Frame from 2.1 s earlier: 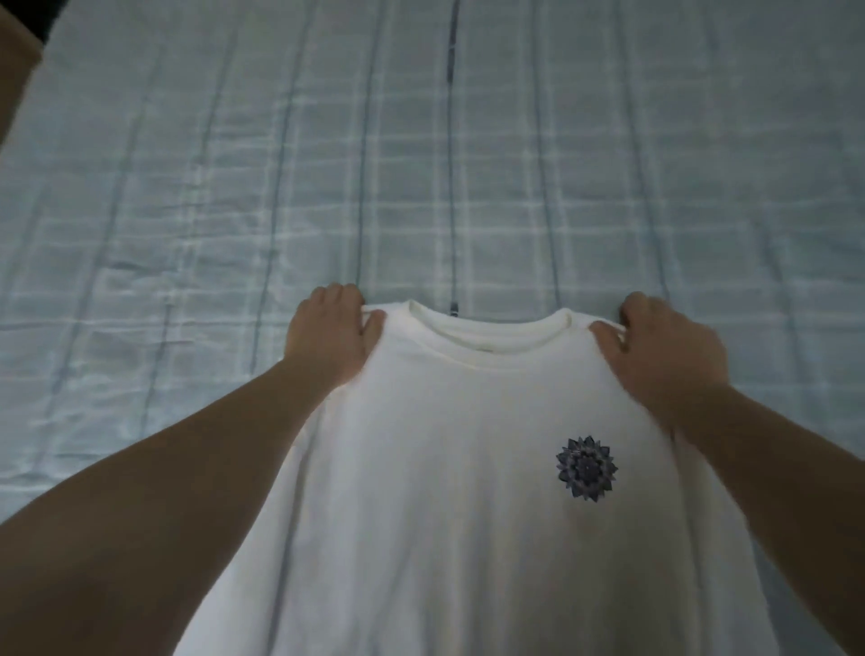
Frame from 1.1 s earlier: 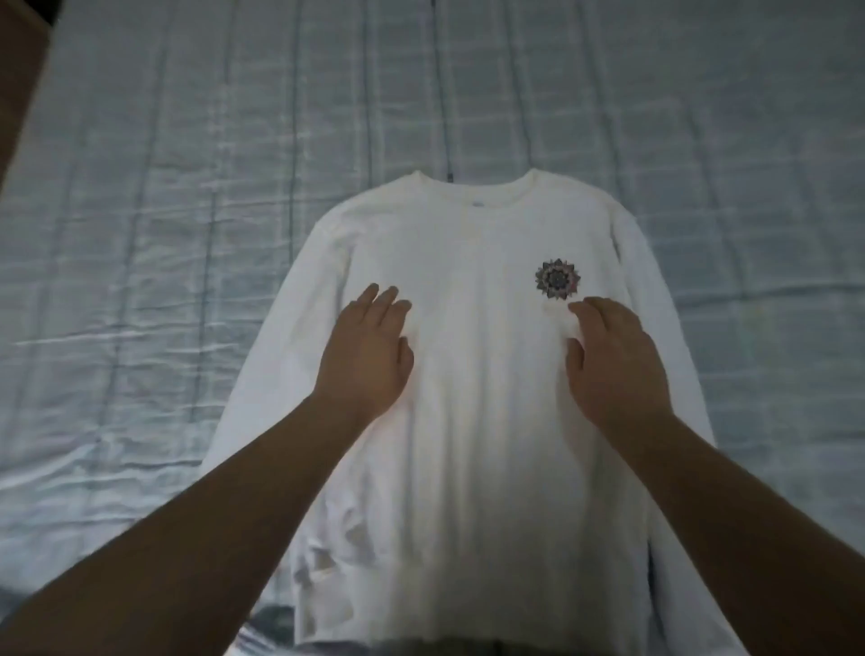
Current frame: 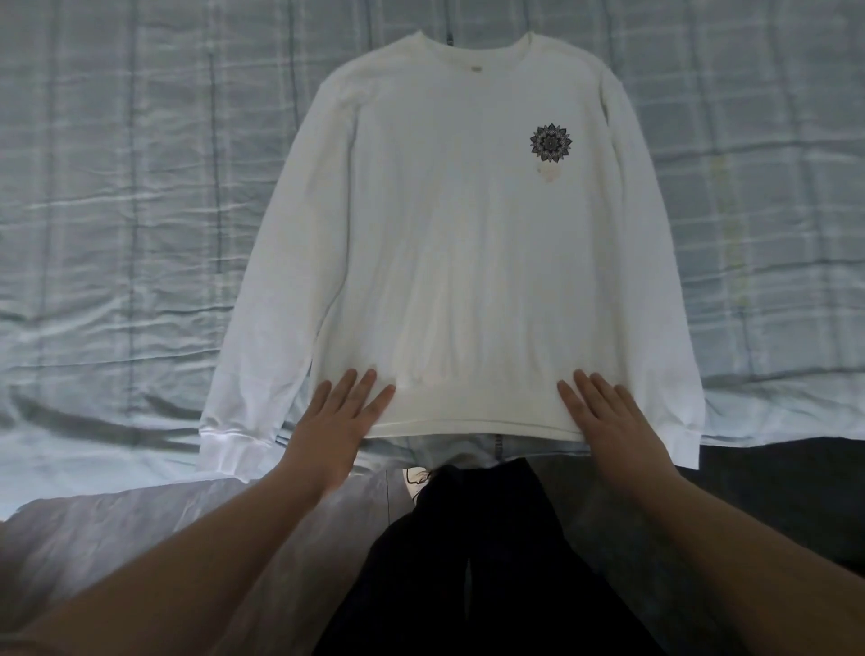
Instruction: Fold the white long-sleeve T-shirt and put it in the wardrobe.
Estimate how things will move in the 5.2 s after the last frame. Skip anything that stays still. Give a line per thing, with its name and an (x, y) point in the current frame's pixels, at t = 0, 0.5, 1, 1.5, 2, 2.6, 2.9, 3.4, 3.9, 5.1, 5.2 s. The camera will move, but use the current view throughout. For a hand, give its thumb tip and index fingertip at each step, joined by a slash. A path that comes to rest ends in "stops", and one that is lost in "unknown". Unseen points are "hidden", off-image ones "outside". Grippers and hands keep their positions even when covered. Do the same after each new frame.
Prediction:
white long-sleeve T-shirt: (473, 250) (480, 244) (511, 233) (635, 193) (631, 172) (710, 148) (698, 157) (695, 152) (502, 223) (457, 231) (460, 252)
left hand: (345, 439)/(385, 380) (457, 407)/(469, 349) (669, 361)/(674, 315) outside (814, 210)/(822, 201) outside (849, 202)/(849, 182) outside (595, 133)/(599, 132) (322, 179)/(316, 142) (297, 217)/(293, 184)
right hand: (604, 439)/(568, 378) (666, 409)/(659, 365) (709, 369)/(704, 369) outside outside outside outside outside (721, 174)/(717, 139) (467, 184)/(466, 143) (434, 202)/(428, 164)

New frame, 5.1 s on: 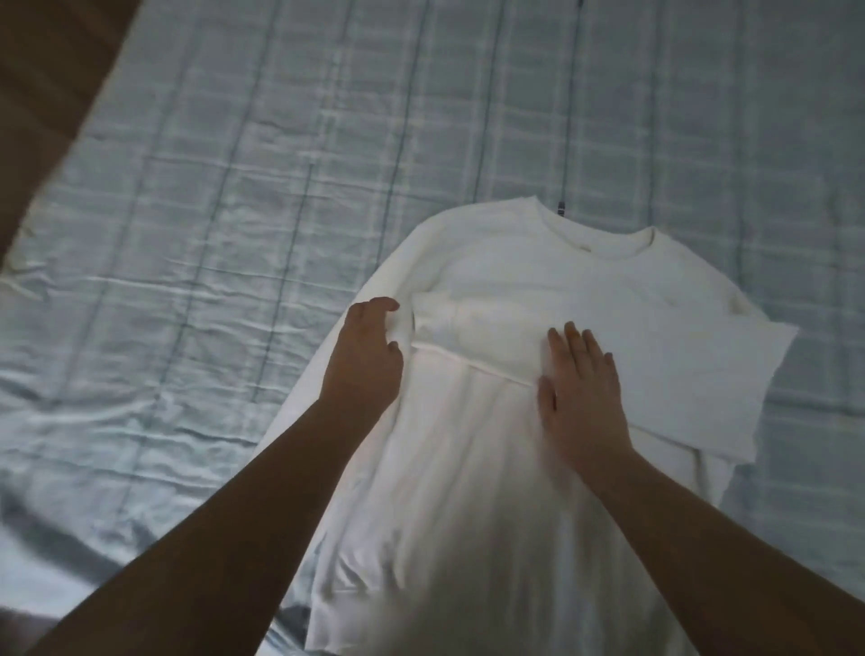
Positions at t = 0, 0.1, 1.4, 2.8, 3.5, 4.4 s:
white long-sleeve T-shirt: (520, 419) (519, 452) (317, 402) (320, 362) (288, 375) (345, 414)
left hand: (388, 349)/(394, 308) (350, 386)/(356, 346) (50, 371)/(30, 377) (36, 372)/(23, 372) (48, 415)/(33, 392) (90, 392)/(104, 362)
right hand: (547, 383)/(556, 336) (505, 399)/(509, 352) (172, 377)/(190, 330) (200, 337)/(206, 293) (153, 362)/(172, 312) (174, 331)/(169, 350)

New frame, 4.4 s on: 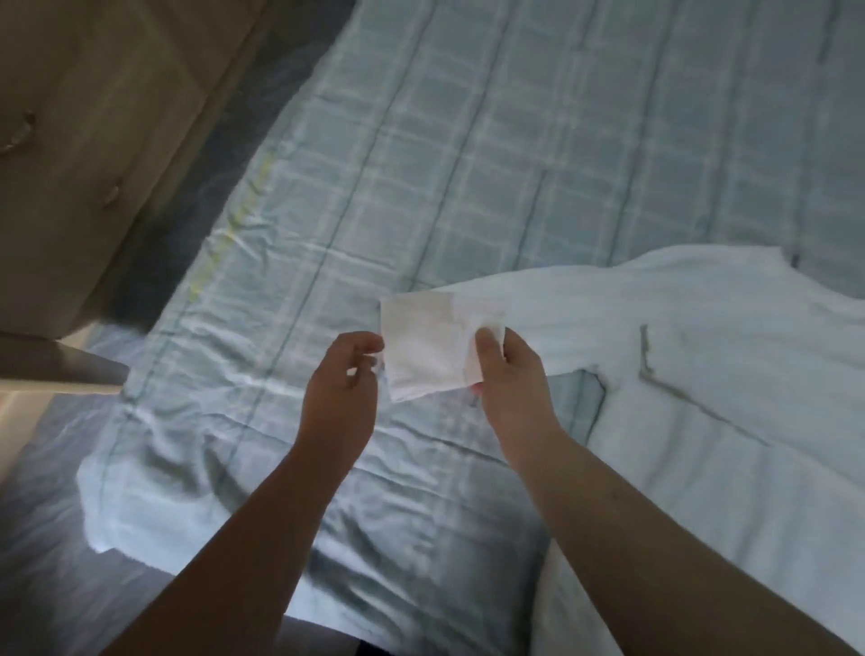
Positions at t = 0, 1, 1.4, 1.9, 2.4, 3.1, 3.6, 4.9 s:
white long-sleeve T-shirt: (743, 460) (793, 500) (791, 495) (792, 522) (783, 517) outside outside (810, 484)
left hand: (367, 371)/(384, 343) (829, 424)/(814, 378) (834, 425)/(821, 378) (720, 495)/(724, 441) (567, 633)/(536, 593) outside outside (701, 335)/(674, 309)
right hand: (482, 327)/(462, 343) outside outside outside outside outside outside outside

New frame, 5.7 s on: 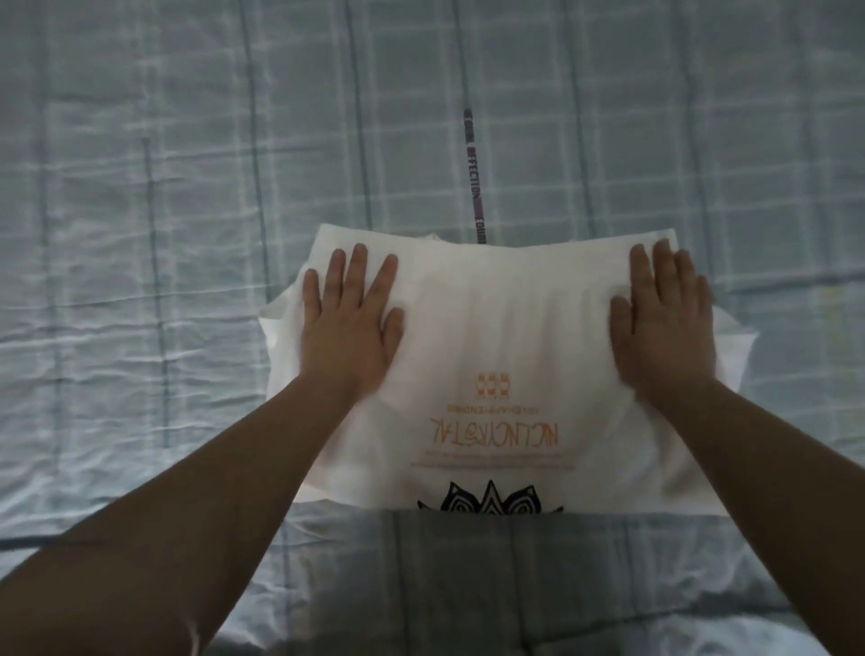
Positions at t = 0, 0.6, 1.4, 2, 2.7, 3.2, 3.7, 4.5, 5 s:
white long-sleeve T-shirt: (503, 379) (501, 379) (524, 368) (530, 376) (382, 379) (357, 380) (363, 381) (375, 377) (369, 372)
left hand: (393, 307)/(384, 259) (366, 434)/(356, 382) (756, 358)/(709, 343) (729, 344)/(710, 314) (289, 306)/(333, 239) (245, 344)/(268, 283) (326, 446)/(324, 388) (316, 504)/(326, 430) (284, 476)/(327, 415)
right hand: (621, 297)/(644, 253) (646, 446)/(667, 394) (705, 485)/(720, 470) (700, 497)/(717, 460) (276, 506)/(313, 414) (229, 486)/(263, 415) (406, 433)/(422, 377) (443, 505)/(430, 439) (456, 504)/(431, 426)

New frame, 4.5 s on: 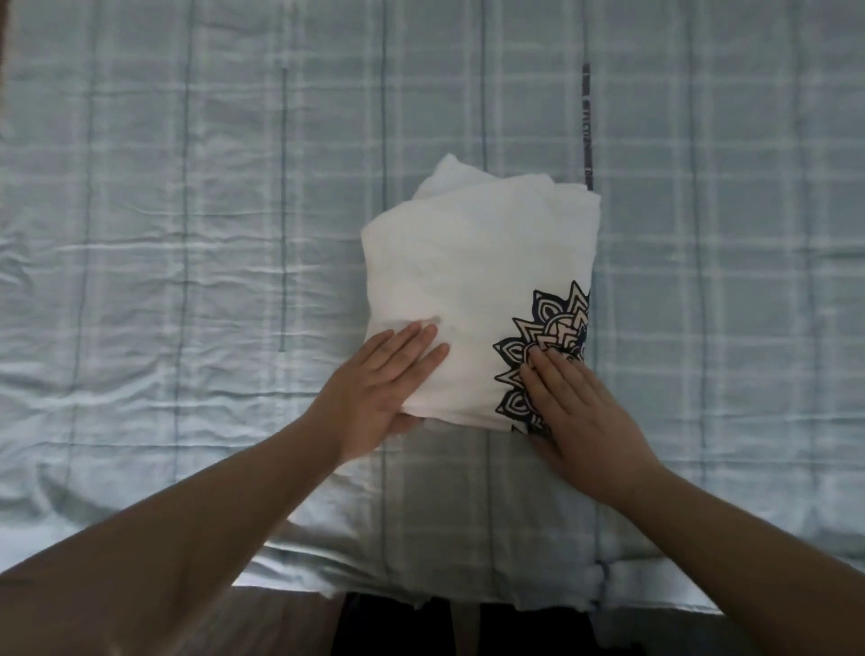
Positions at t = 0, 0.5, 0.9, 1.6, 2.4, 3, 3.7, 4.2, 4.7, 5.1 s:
white long-sleeve T-shirt: (480, 304) (481, 295) (496, 243) (512, 200) (508, 198) (500, 216) (502, 222) (531, 277) hidden hidden
left hand: (414, 417)/(436, 345) (397, 381)/(441, 330) (409, 247)/(438, 257) (440, 167)/(401, 123) (481, 195)/(480, 148) (478, 216)/(470, 172) (439, 177)/(390, 222) (422, 242)/(412, 255) unknown
right hand: (534, 428)/(529, 365) (556, 420)/(535, 350) (607, 294)/(576, 294) (630, 157)/(609, 169) (548, 181)/(556, 134) (536, 211)/(544, 169) (579, 190)/(584, 232) (657, 237)/(630, 246) unknown

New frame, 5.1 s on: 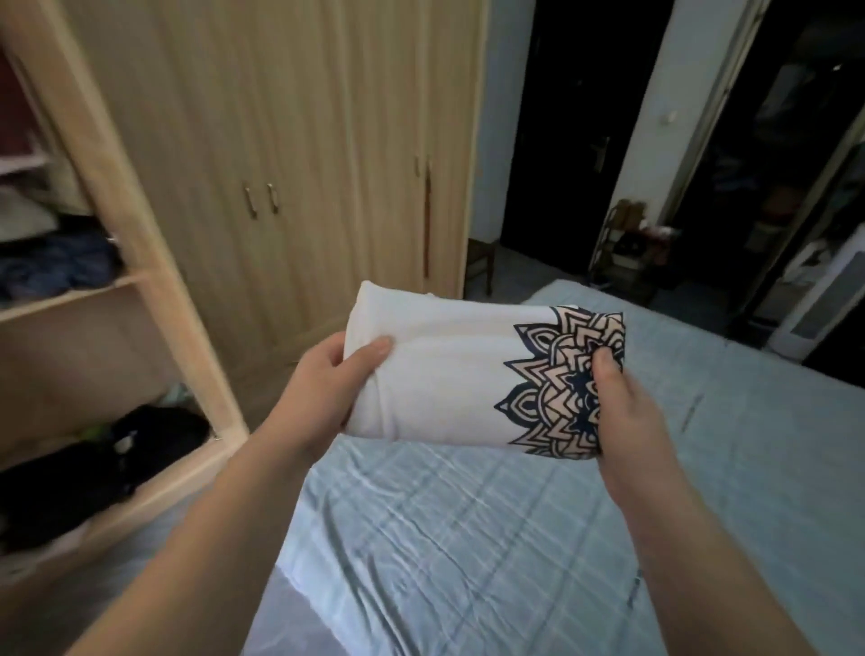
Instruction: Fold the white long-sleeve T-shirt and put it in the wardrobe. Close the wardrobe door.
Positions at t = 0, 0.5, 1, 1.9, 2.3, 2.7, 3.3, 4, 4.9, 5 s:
white long-sleeve T-shirt: (482, 375) outside outside outside outside outside outside outside stops
wooden wardrobe door: (128, 230) (128, 230) (128, 230) (128, 230) (128, 230) (128, 230) (128, 230) (128, 230) (96, 182) (91, 182)
left hand: (389, 341)/(393, 341) outside outside outside outside outside outside outside (102, 269)/(100, 252) (80, 279)/(78, 262)
right hand: (598, 350)/(569, 355) (13, 311)/(39, 332) outside outside outside outside outside outside (151, 240)/(142, 244) (143, 248)/(126, 242)

